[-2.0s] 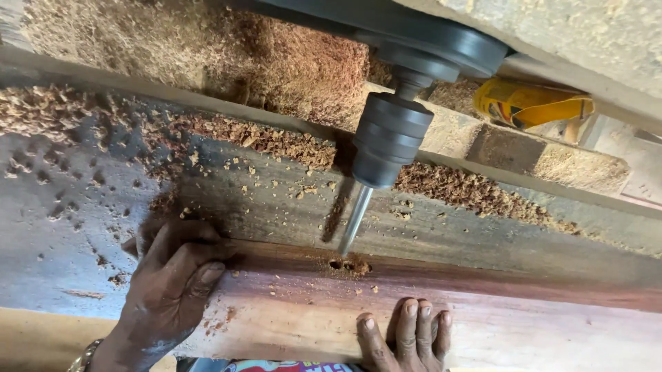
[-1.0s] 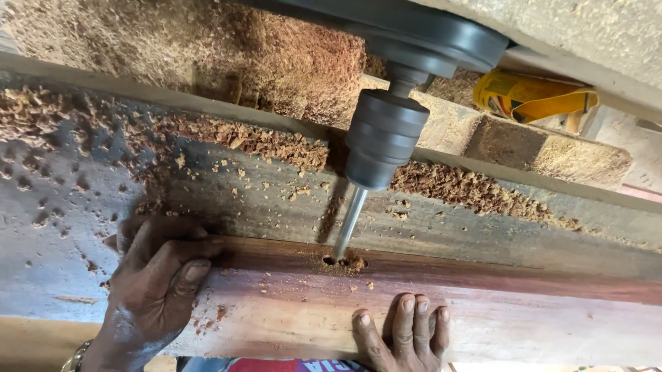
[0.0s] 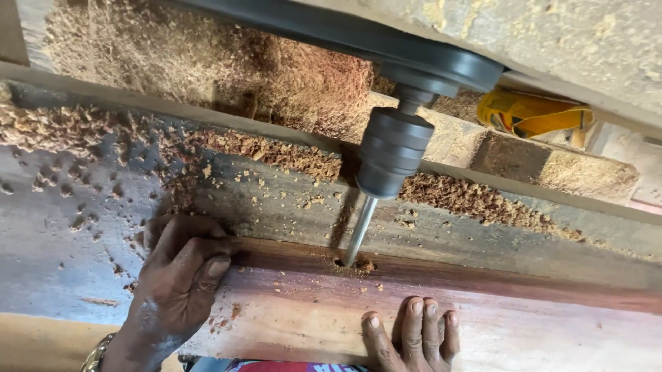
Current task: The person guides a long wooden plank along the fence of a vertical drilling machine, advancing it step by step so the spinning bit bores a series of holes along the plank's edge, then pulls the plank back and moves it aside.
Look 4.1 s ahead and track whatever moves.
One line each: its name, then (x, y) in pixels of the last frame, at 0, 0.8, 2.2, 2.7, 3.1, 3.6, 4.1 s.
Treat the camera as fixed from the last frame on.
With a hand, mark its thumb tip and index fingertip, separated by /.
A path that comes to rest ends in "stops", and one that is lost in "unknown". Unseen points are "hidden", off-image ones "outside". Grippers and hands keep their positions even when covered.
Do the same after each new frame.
long reddish wooden plank: (429, 315) (432, 313) (436, 310) (435, 307) (437, 303) (438, 302) (449, 294)
left hand: (229, 258)/(229, 250) (228, 255)/(227, 245) (238, 248)/(237, 237) (239, 243)/(242, 230) (242, 237)/(244, 224) (244, 231)/(247, 218) (257, 207)/(261, 195)
right hand: (371, 316)/(374, 310) (388, 310)/(375, 310) (380, 319)/(382, 305) (391, 312)/(383, 303) (392, 311)/(387, 301) (402, 303)/(388, 298) (414, 289)/(393, 286)

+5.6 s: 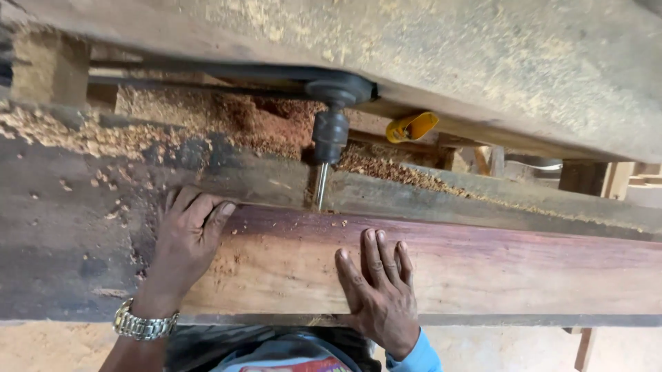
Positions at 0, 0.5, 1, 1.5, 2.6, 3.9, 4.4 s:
long reddish wooden plank: (429, 269) (395, 256) (388, 254) (385, 246) (391, 235) (427, 267) (403, 263)
left hand: (232, 208)/(230, 201) (234, 222)/(236, 218) (227, 217)/(228, 214) (230, 206)/(230, 203) (235, 180)/(240, 184) (233, 211)/(230, 185) (232, 230)/(229, 208)
right hand: (327, 307)/(342, 249) (324, 299)/(340, 262) (337, 285)/(338, 265) (322, 297)/(341, 256) (340, 256)/(347, 230) (326, 305)/(350, 239) (331, 307)/(345, 257)

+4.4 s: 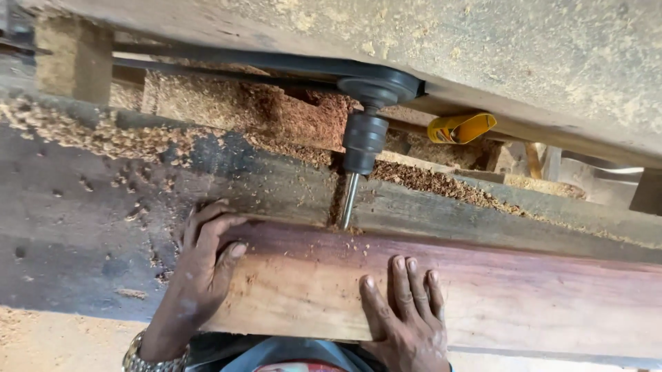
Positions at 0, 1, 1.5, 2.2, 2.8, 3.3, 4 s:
long reddish wooden plank: (434, 295) (399, 275) (392, 275) (389, 274) (407, 275) (414, 271) (419, 273)
left hand: (242, 246)/(239, 220) (230, 255)/(225, 234) (231, 257)/(225, 233) (232, 251)/(226, 227) (244, 244)/(239, 224) (250, 237)/(247, 216) (252, 232)/(250, 213)
right hand: (349, 328)/(367, 278) (375, 310)/(370, 295) (388, 298)/(379, 290) (390, 300)/(375, 291) (392, 288)/(369, 283) (389, 287)/(369, 280) (391, 284)/(371, 276)

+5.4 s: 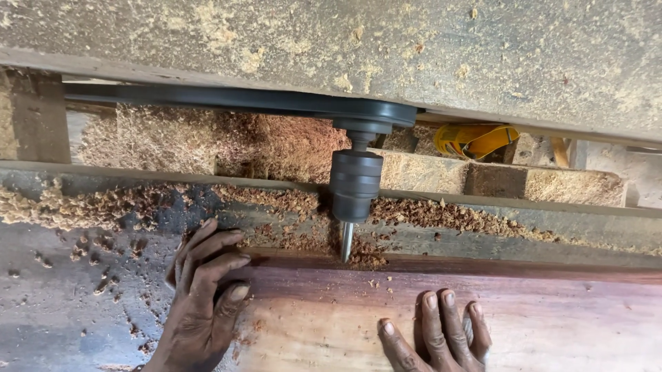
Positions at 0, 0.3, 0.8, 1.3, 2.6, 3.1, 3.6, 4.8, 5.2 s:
long reddish wooden plank: (445, 318) (447, 318) (453, 328) (450, 321) (443, 302) (513, 367) outside outside outside
left hand: (247, 286)/(244, 260) (248, 283)/(245, 259) (241, 332)/(225, 302) (224, 338)/(226, 319) unknown
right hand: (406, 320)/(386, 315) (408, 320)/(387, 316) (391, 337)/(388, 315) (396, 329)/(388, 310) (391, 305)/(390, 293) (392, 330)/(391, 308) (355, 347)/(406, 290) outside/(388, 329) outside/(352, 370)

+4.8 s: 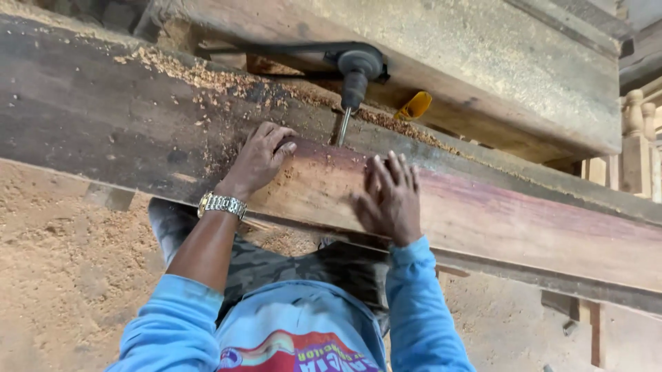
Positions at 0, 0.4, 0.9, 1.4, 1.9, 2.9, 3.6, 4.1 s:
long reddish wooden plank: (455, 217) (441, 202) (405, 176) (393, 180) (395, 180) (397, 175) stops
left hand: (293, 146)/(291, 135) (296, 138)/(286, 139) (293, 160)/(287, 156) (288, 166)/(282, 163) (288, 167)/(280, 163) (288, 162)/(283, 155) stops
right hand: (355, 195)/(380, 159) (344, 233)/(359, 174) (352, 232)/(361, 194) (370, 228)/(361, 207) (367, 232)/(358, 212) (365, 230)/(358, 212) (364, 225)/(359, 200) (362, 221)/(359, 196)

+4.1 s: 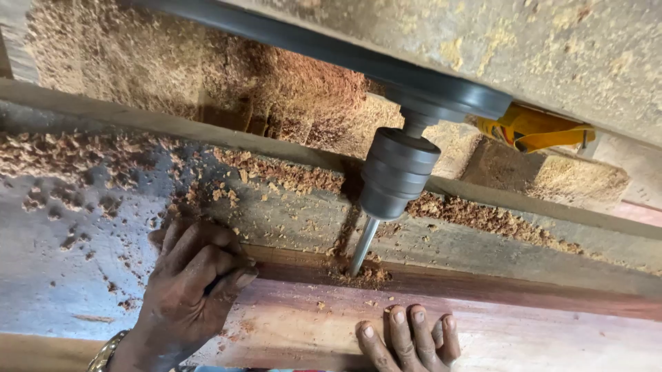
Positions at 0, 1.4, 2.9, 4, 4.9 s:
long reddish wooden plank: (440, 325) (464, 308) (477, 303) (485, 369) outside
left hand: (253, 273)/(240, 266) (271, 252)/(260, 236) (299, 204)/(279, 194) (257, 285)/(260, 262) (300, 345)/(309, 310)
right hand: (365, 325)/(367, 320) (380, 324)/(387, 308) (385, 303)/(406, 281) (354, 354)/(372, 316) outside/(501, 366)

